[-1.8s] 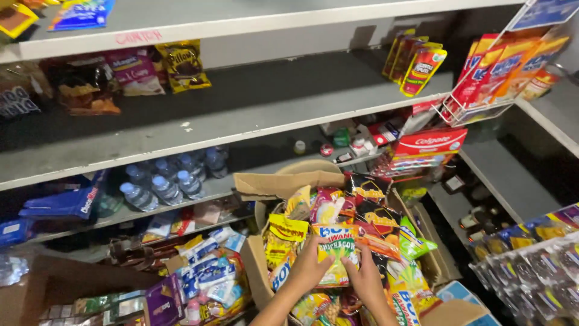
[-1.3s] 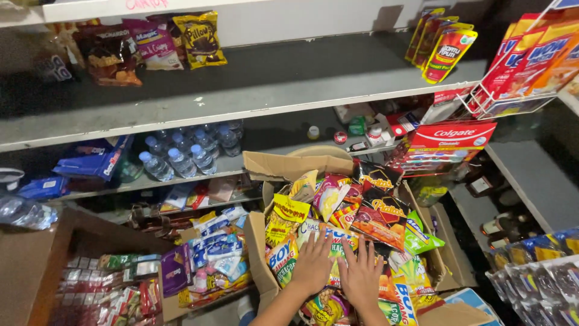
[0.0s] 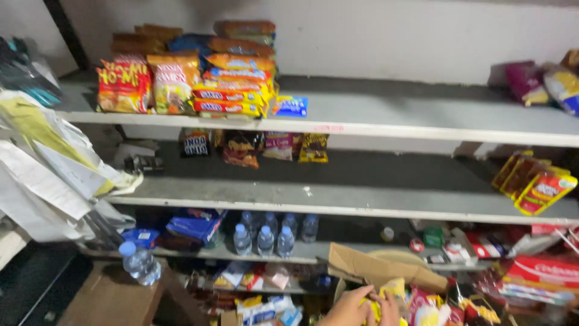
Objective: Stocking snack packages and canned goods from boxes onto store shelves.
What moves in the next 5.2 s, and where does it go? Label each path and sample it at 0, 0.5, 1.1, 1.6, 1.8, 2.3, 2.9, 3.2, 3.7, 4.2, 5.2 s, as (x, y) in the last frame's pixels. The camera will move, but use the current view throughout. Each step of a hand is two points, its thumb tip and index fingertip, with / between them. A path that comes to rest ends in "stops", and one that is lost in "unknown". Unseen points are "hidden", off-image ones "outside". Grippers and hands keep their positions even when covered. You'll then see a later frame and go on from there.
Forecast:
black Piattos chip bag: (241, 149) (241, 149) (248, 142) (342, 201) (404, 238) outside (481, 324) outside hidden hidden hidden
yellow Pillows snack bag: (314, 148) (314, 148) (314, 148) (314, 148) (314, 148) (314, 148) (314, 148) (314, 148) (314, 148) (314, 148) (327, 142)
left hand: (366, 306)/(370, 290) (258, 178)/(250, 165) (237, 157)/(230, 143) (329, 199)/(324, 179) (390, 235)/(382, 212) (470, 325)/(459, 296) (459, 313)/(452, 293) (442, 323)/(447, 308) (405, 307)/(410, 304) (332, 200)/(335, 187) (319, 146)/(309, 128)
right hand: (368, 303)/(373, 294) (272, 181)/(277, 168) (258, 149)/(272, 134) (351, 217)/(365, 206) (411, 252)/(437, 237) outside (476, 317)/(494, 305) outside/(495, 313) unknown

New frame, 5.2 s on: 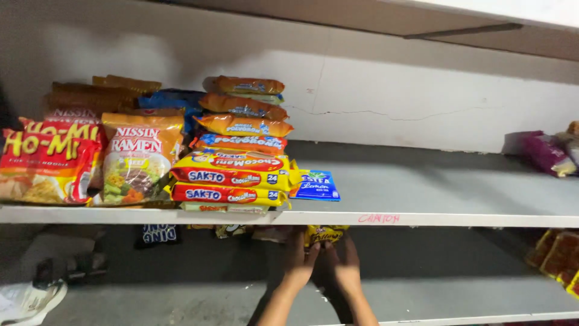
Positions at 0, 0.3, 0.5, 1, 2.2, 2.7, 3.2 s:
yellow Pillows snack bag: (325, 237) (396, 296) outside outside outside hidden hidden
left hand: (319, 247)/(305, 224) (382, 297)/(365, 264) outside/(424, 313) outside outside outside (321, 322)/(317, 305)
right hand: (329, 245)/(337, 233) (393, 314)/(416, 304) outside outside outside outside (319, 323)/(318, 309)

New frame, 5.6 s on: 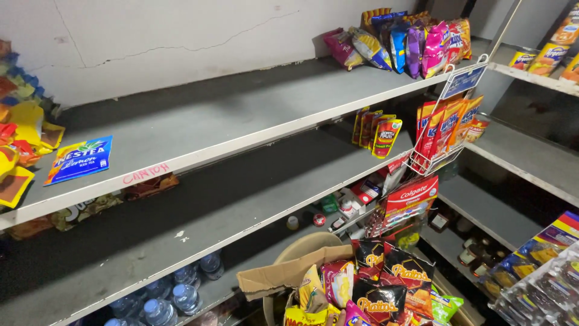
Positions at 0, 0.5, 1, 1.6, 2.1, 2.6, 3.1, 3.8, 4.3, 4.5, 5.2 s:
brown Mang Juan chicharron bag: (86, 210) (86, 210) (86, 210) (57, 205) (65, 214) (128, 234) outside outside hidden hidden hidden

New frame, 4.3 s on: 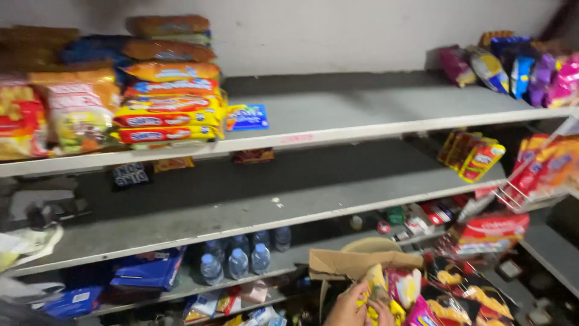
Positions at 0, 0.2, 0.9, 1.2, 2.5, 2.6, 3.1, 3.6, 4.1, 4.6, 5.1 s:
Ding Dong snack bag: (130, 175) (130, 175) (113, 162) (132, 168) (383, 310) (399, 317) outside hidden hidden hidden hidden
orange-yellow Oishi snack bag: (173, 165) (173, 165) (173, 165) (173, 165) (173, 165) (173, 165) (173, 165) (173, 165) (173, 165) (161, 157) (178, 162)
left hand: (365, 308)/(367, 285) (306, 266)/(307, 246) (120, 170)/(86, 166) (127, 169)/(102, 166) (381, 303)/(383, 287) (395, 310)/(400, 297) outside (383, 310)/(385, 302) (230, 224)/(230, 222) (140, 164)/(128, 150) (165, 157)/(154, 146)

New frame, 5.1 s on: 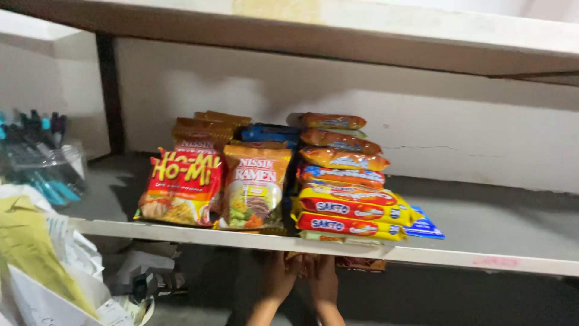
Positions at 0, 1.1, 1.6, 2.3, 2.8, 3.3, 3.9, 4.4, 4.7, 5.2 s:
orange-yellow Oishi snack bag: (301, 262) hidden hidden hidden hidden hidden hidden outside stops
black Piattos chip bag: (361, 264) (361, 264) (361, 264) (361, 264) (367, 257) (363, 269) outside outside outside outside

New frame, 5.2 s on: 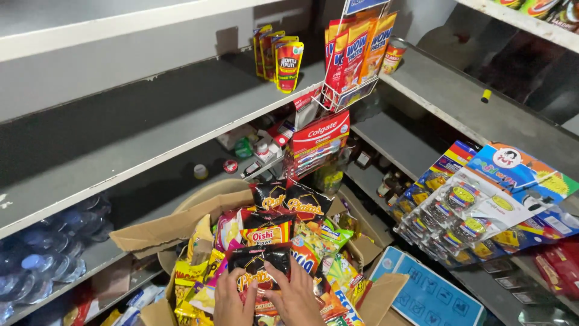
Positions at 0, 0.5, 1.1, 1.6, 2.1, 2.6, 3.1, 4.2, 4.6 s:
left hand: (254, 283)/(240, 268) (301, 264)/(298, 244) outside outside (454, 4)/outside outside outside outside outside
right hand: (264, 297)/(270, 264) (316, 262)/(314, 245) outside outside (431, 13)/outside outside outside outside outside

